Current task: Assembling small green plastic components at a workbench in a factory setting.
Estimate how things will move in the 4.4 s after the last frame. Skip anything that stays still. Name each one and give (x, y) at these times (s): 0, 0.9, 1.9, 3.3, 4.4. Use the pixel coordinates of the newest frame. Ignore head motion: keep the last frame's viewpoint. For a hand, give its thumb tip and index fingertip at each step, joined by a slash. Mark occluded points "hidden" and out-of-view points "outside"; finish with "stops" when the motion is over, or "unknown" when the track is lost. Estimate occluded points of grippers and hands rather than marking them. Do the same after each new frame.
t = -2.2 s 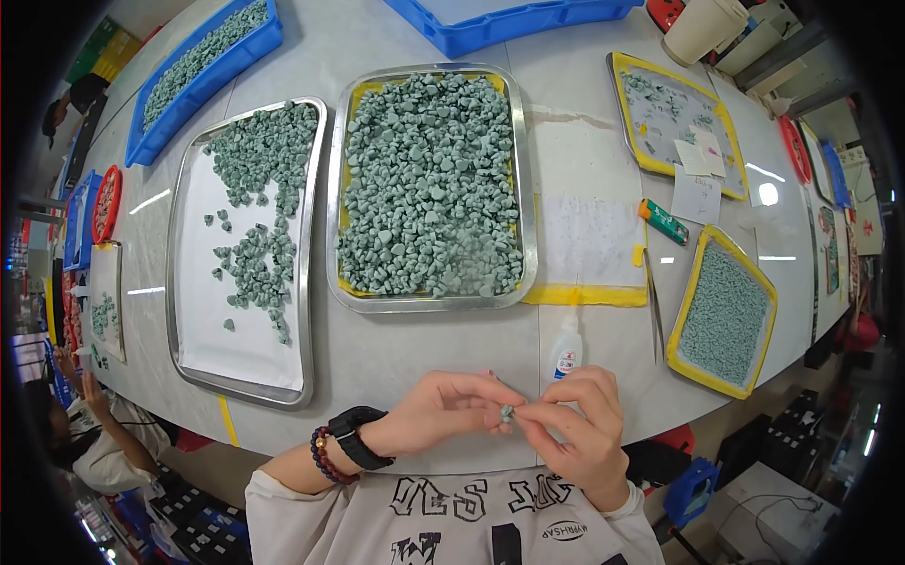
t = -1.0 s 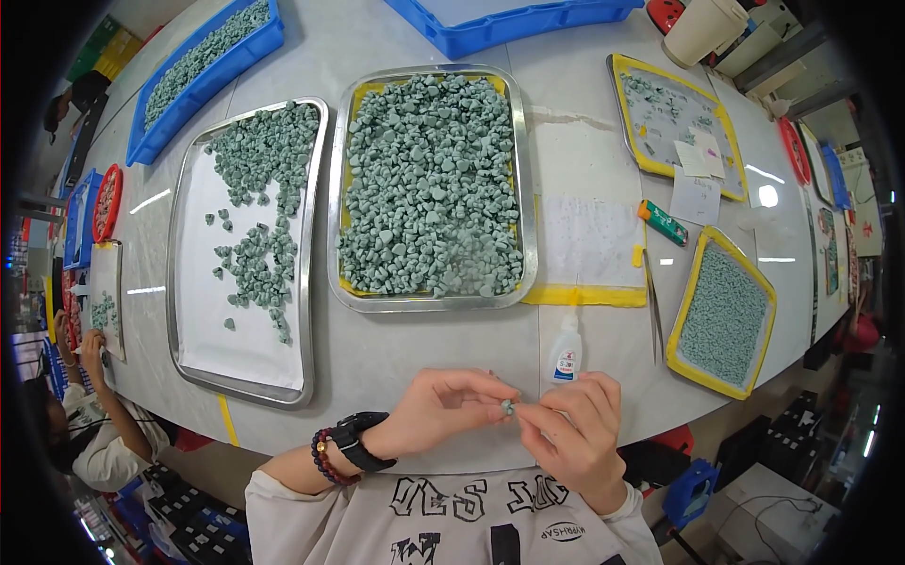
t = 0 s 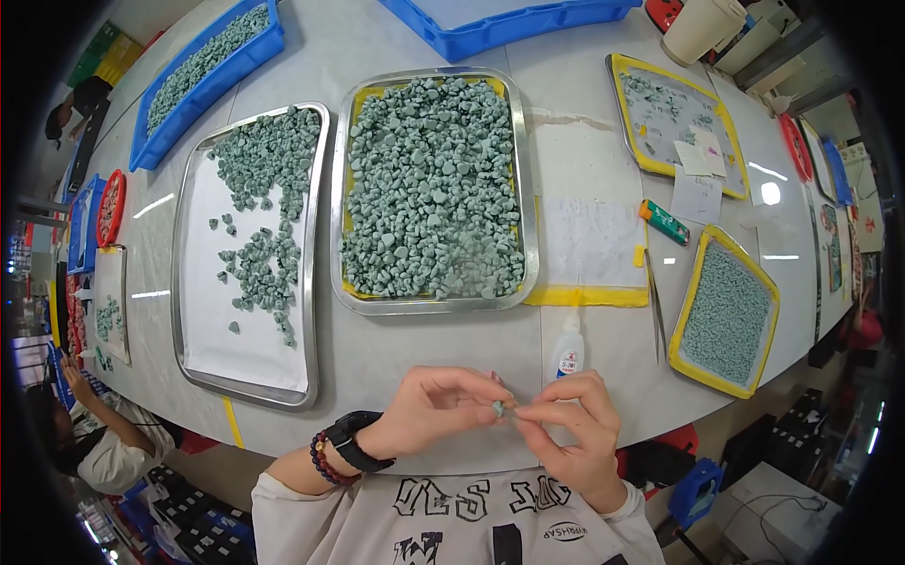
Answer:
small white glue bottle with yellow nozzle: (568, 350) (568, 350) (568, 350) (659, 387) (588, 435)
left hand: (488, 418)/(504, 394) (493, 421)/(506, 397) (490, 423)/(503, 385) (384, 266)/(400, 238) (484, 388)/(497, 366)
right hand: (530, 419)/(526, 410) (528, 429)/(520, 423) (521, 426)/(523, 418) (665, 445)/(654, 354) (594, 473)/(540, 406)

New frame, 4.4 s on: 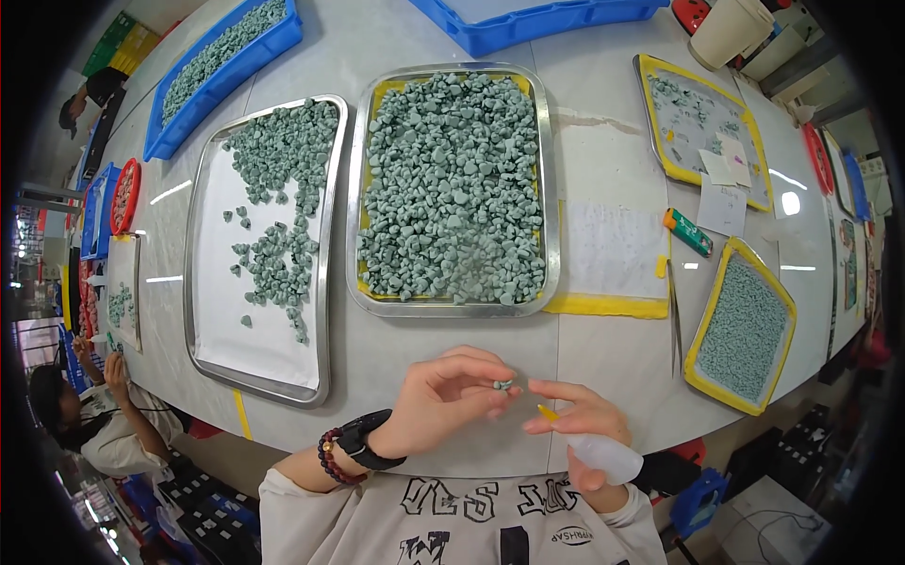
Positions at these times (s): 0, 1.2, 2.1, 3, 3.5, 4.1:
small white glue bottle with yellow nozzle: (600, 452) (578, 447) (582, 377) (583, 366) stops
small green plastic component: (502, 384) (506, 397) (493, 395) (498, 395) (499, 394) (519, 429)
left hand: (497, 395)/(512, 373) (499, 410)/(514, 382) (489, 406)/(502, 385) (492, 407)/(504, 386) (491, 406)/(505, 387) (509, 437)/(532, 417)
right hand: (601, 490)/(553, 417) (567, 476)/(536, 417) (585, 378)/(589, 358) (704, 356)/(709, 351) (708, 351)/(713, 349) (540, 428)/(536, 428)

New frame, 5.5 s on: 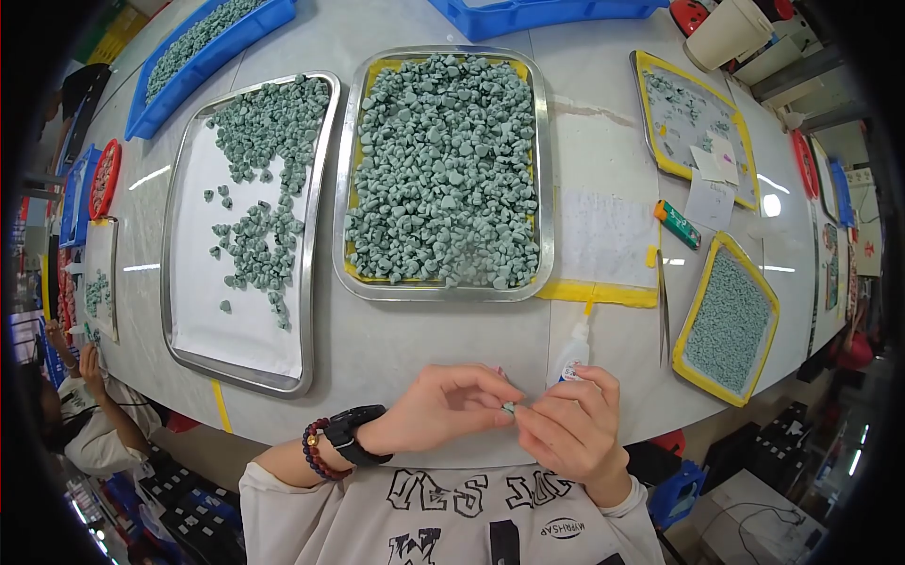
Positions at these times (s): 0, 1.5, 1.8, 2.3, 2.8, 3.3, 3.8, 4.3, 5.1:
small white glue bottle with yellow nozzle: (574, 353) (574, 353) (574, 353) (574, 353) (574, 353) (574, 353) (666, 434) (584, 443) (584, 445)
left hand: (501, 419)/(518, 396) (492, 417)/(510, 403) (492, 412)/(507, 402) (498, 414)/(511, 401) (501, 420)/(509, 410) (301, 286)/(316, 263) (374, 294)/(380, 275) (491, 395)/(503, 368) (491, 404)/(501, 378)
right hand: (531, 420)/(524, 413) (524, 416)/(528, 409) (521, 411)/(524, 404) (526, 410)/(531, 405) (525, 419)/(530, 416) (570, 389)/(595, 341) (599, 434)/(654, 381) (585, 478)/(542, 407) (582, 463)/(539, 413)

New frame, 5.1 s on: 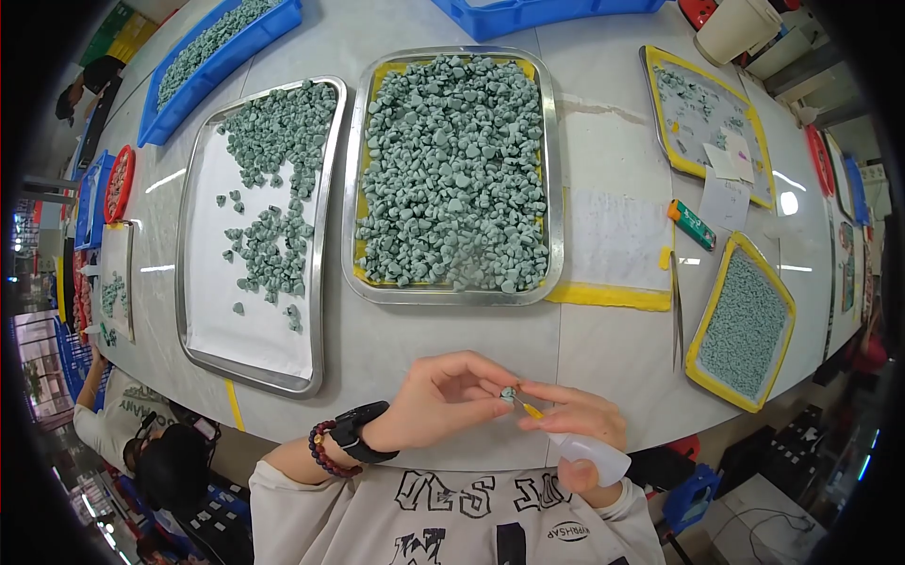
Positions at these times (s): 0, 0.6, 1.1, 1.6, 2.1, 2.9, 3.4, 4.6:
small white glue bottle with yellow nozzle: (588, 453) (586, 410) (592, 356) stops
small green plastic component: (508, 394) (492, 392) (497, 393) (509, 418) (515, 421) stops
left hand: (499, 407)/(510, 381) (491, 412)/(501, 386) (490, 404)/(494, 382) (498, 428)/(513, 406) (503, 434)/(526, 407) (502, 430)/(524, 405) (501, 435)/(525, 417) (500, 434)/(526, 407)
right hand: (586, 471)/(545, 419) (560, 394)/(577, 365) (704, 342)/(712, 333) (653, 411)/(667, 411) (543, 415)/(540, 413) (539, 415)/(534, 411) (533, 421)/(529, 421) (541, 428)/(535, 421)

